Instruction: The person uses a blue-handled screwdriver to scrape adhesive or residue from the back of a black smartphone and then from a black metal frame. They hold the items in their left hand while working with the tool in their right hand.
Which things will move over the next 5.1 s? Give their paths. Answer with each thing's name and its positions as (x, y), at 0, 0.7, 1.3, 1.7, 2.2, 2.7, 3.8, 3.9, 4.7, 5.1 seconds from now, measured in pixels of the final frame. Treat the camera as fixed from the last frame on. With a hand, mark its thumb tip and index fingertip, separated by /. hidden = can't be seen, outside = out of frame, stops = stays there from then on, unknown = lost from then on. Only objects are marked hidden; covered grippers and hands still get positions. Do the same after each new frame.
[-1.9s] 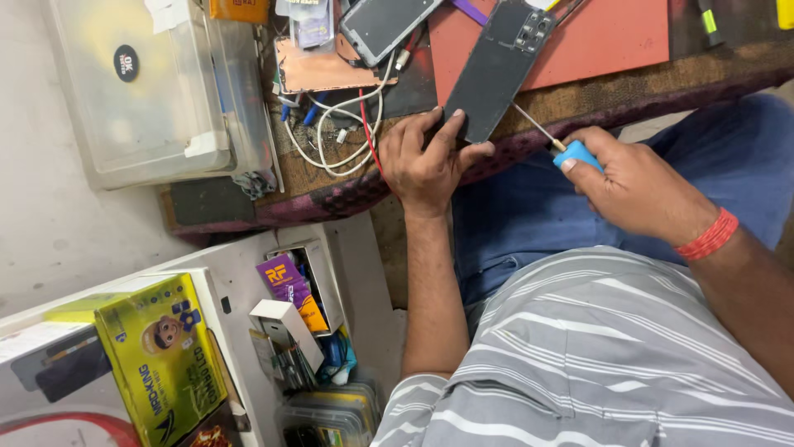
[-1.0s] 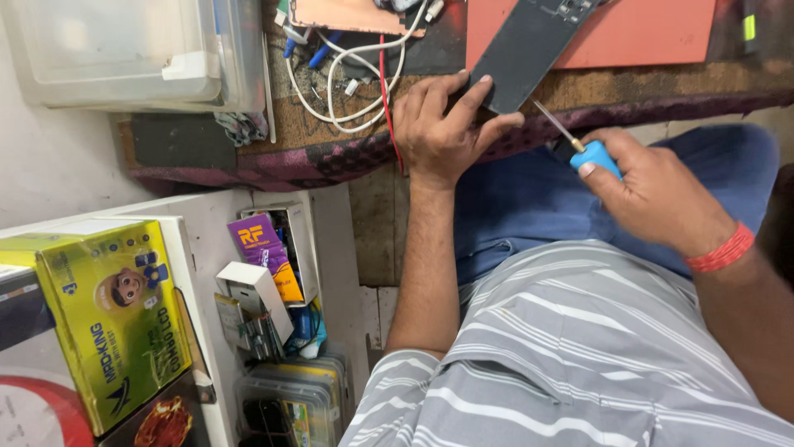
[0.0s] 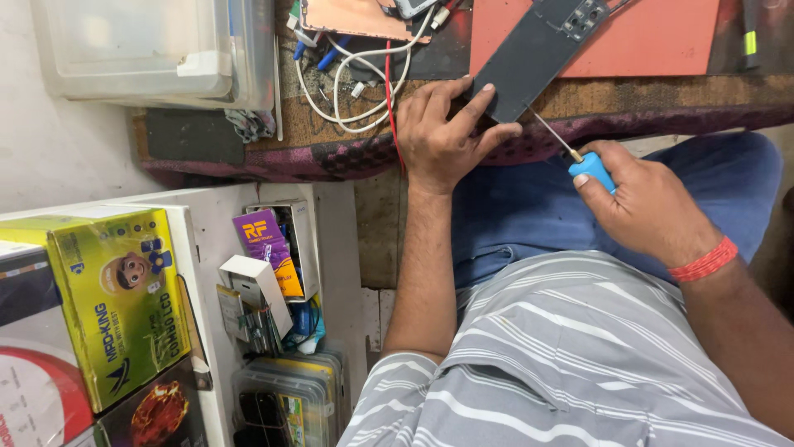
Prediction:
blue-handled screwdriver: (589, 169) (585, 169) (588, 170) (582, 168) (577, 165) (585, 168) (598, 162) (587, 170) (603, 156) (602, 157)
left hand: (520, 127)/(485, 87) (522, 125)/(476, 78) (523, 127)/(459, 58) (524, 128)/(458, 58) (525, 126)/(461, 55) (526, 124)/(462, 55) (526, 120)/(463, 54) stops
right hand: (576, 182)/(580, 154) (577, 177)/(584, 151) (577, 181)/(584, 160) (574, 178)/(584, 157) (566, 173)/(577, 151) (574, 183)/(581, 158) (584, 177)/(590, 151) (581, 178)/(588, 152) (590, 166)/(601, 138) (590, 168)/(601, 140)

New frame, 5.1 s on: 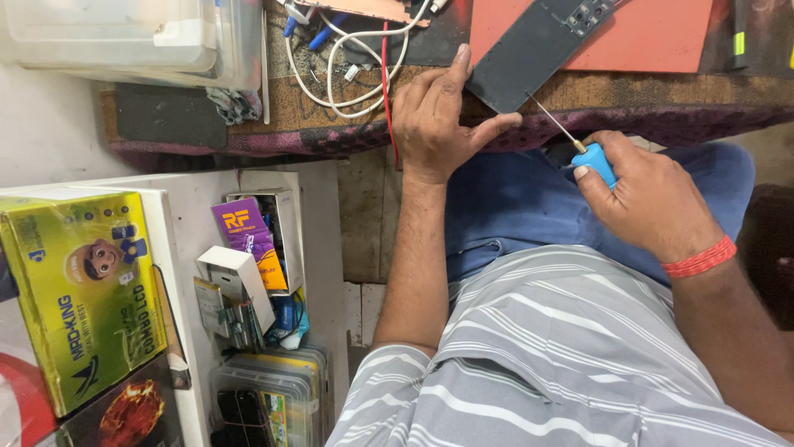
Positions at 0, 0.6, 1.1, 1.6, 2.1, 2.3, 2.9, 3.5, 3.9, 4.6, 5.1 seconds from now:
blue-handled screwdriver: (592, 160) (590, 159) (587, 161) (587, 161) (584, 162) (583, 163) (579, 164) (578, 165) (579, 163) (609, 133) (584, 162)
right hand: (581, 170)/(591, 143) (580, 171)/(590, 146) (577, 168)/(586, 140) (577, 172)/(585, 150) (575, 171)/(585, 144) (573, 174)/(581, 149) (568, 172)/(578, 146) (567, 174)/(576, 148) (569, 171)/(579, 148) (597, 142)/(613, 115) (571, 173)/(575, 148)

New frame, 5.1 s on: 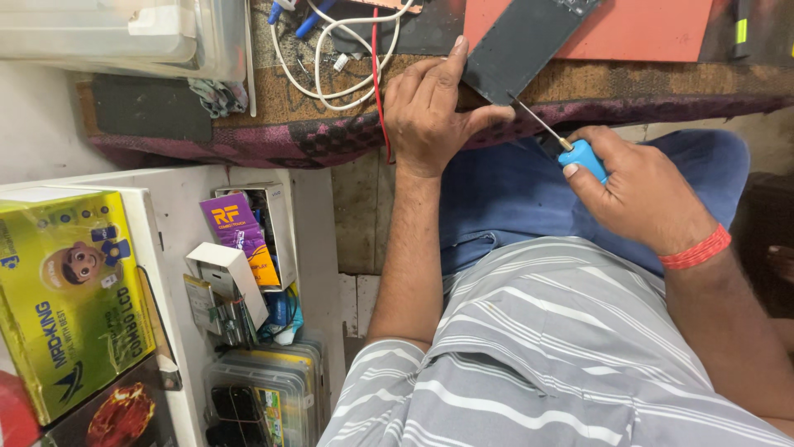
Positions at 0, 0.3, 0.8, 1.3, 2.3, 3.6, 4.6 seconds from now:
black smartphone: (530, 37) (536, 42) (539, 48) (544, 56) (547, 55) (476, 54) (479, 59)
blue-handled screwdriver: (579, 158) (575, 163) (578, 163) (583, 155) (586, 155) (593, 174) (589, 176)
left hand: (518, 108)/(460, 41) (512, 110)/(463, 44) (514, 113)/(465, 50) (512, 123)/(464, 47) (512, 119)/(461, 47) (479, 63)/(473, 46) (476, 72)/(459, 42)
right hand: (567, 169)/(571, 143) (563, 176)/(566, 151) (567, 177)/(567, 147) (580, 174)/(574, 139) (580, 172)/(573, 138) (582, 185)/(587, 154) (578, 186)/(585, 152)

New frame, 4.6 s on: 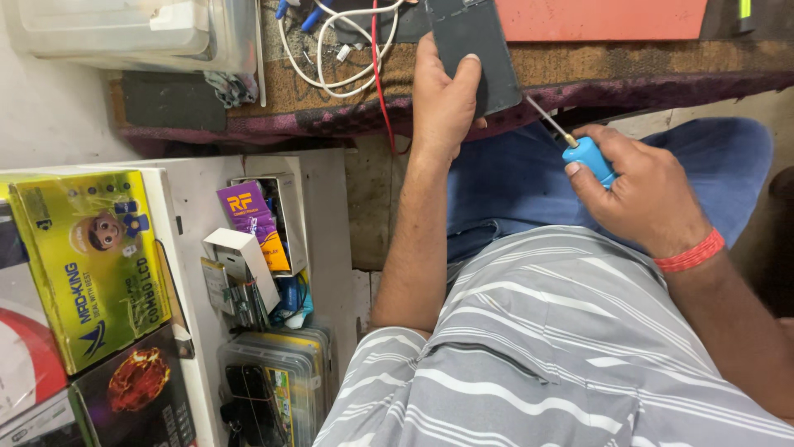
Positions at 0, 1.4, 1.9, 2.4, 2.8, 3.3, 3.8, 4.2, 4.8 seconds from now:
black smartphone: (475, 43) (481, 50) (480, 46) (479, 44) (479, 45) (478, 44) (476, 41) (473, 41) (501, 27)
blue-handled screwdriver: (584, 155) (579, 161) (575, 159) (576, 163) (576, 163) (576, 163) (576, 161) (565, 162) (574, 153)
left hand: (472, 56)/(455, 28) (478, 57)/(459, 28) (477, 57)/(459, 32) (478, 55)/(459, 31) (476, 52)/(454, 28) (475, 52)/(453, 28) (475, 51)/(455, 28) (473, 50)/(449, 28) (481, 48)/(499, 26)
right hand: (573, 166)/(581, 132) (565, 172)/(572, 141) (561, 170)/(568, 138) (563, 175)/(569, 144) (561, 174)/(568, 143) (561, 174)/(567, 145) (562, 173)/(571, 142) (552, 174)/(559, 140) (562, 165)/(568, 130)

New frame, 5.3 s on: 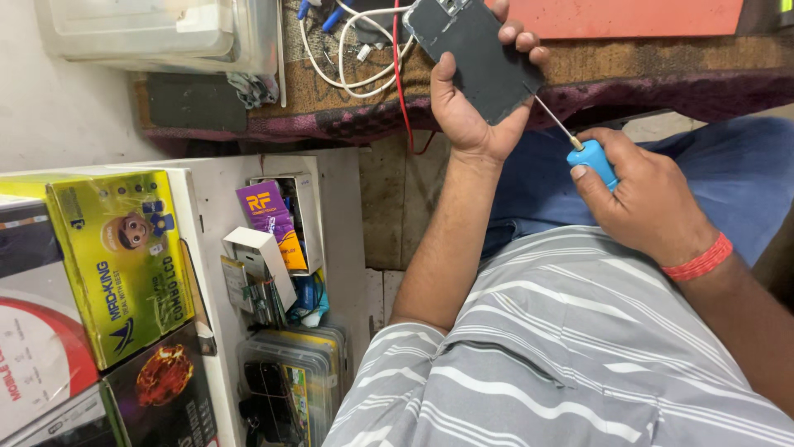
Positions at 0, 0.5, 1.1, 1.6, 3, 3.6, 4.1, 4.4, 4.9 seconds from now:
black smartphone: (474, 53) (469, 54) (466, 59) (467, 62) (466, 70) (465, 73) (463, 70) (462, 70) (460, 98)
blue-handled screwdriver: (589, 158) (580, 158) (562, 172) (543, 166) (534, 158) (528, 155) (529, 155) (523, 160) (538, 172)
left hand: (447, 61)/(503, 15) (437, 72)/(491, 22) (423, 76)/(490, 37) (422, 80)/(487, 41) (410, 84)/(481, 57) (406, 84)/(479, 56) (407, 83)/(478, 56) (405, 80)/(477, 53) (435, 60)/(464, 87)
right hand: (574, 173)/(580, 138) (567, 172)/(576, 139) (548, 187)/(552, 157) (536, 177)/(543, 146) (525, 175)/(531, 142) (521, 173)/(525, 136) (523, 173)/(526, 138) (519, 177)/(522, 145) (532, 187)/(532, 156)

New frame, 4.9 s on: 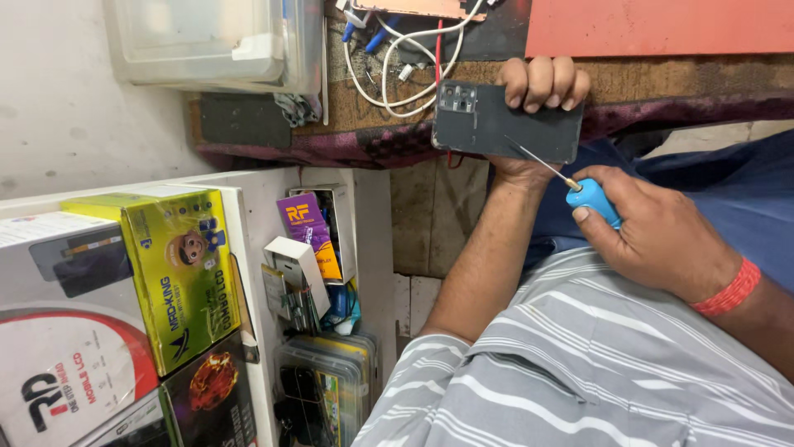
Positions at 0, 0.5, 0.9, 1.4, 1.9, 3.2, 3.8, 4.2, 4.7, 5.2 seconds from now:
blue-handled screwdriver: (588, 196) (592, 207) (576, 218) (581, 199) (573, 195) (550, 189) (549, 189) (547, 186) (537, 184) (548, 189)
left hand: (482, 85)/(511, 110) (502, 94)/(506, 121) (490, 91)/(504, 115) (430, 143)/(511, 96) (432, 144)/(511, 92) (436, 147)/(514, 97) (437, 145)/(517, 97) (436, 146)/(517, 96) (489, 89)/(519, 94) (505, 76)/(516, 105)
right hand: (581, 212)/(582, 179) (583, 223)/(583, 187) (574, 237)/(571, 199) (573, 215)/(576, 184) (565, 211)/(569, 179) (544, 207)/(548, 180) (542, 207)/(548, 174) (539, 204)/(549, 175) (531, 201)/(539, 167) (538, 208)/(546, 175)

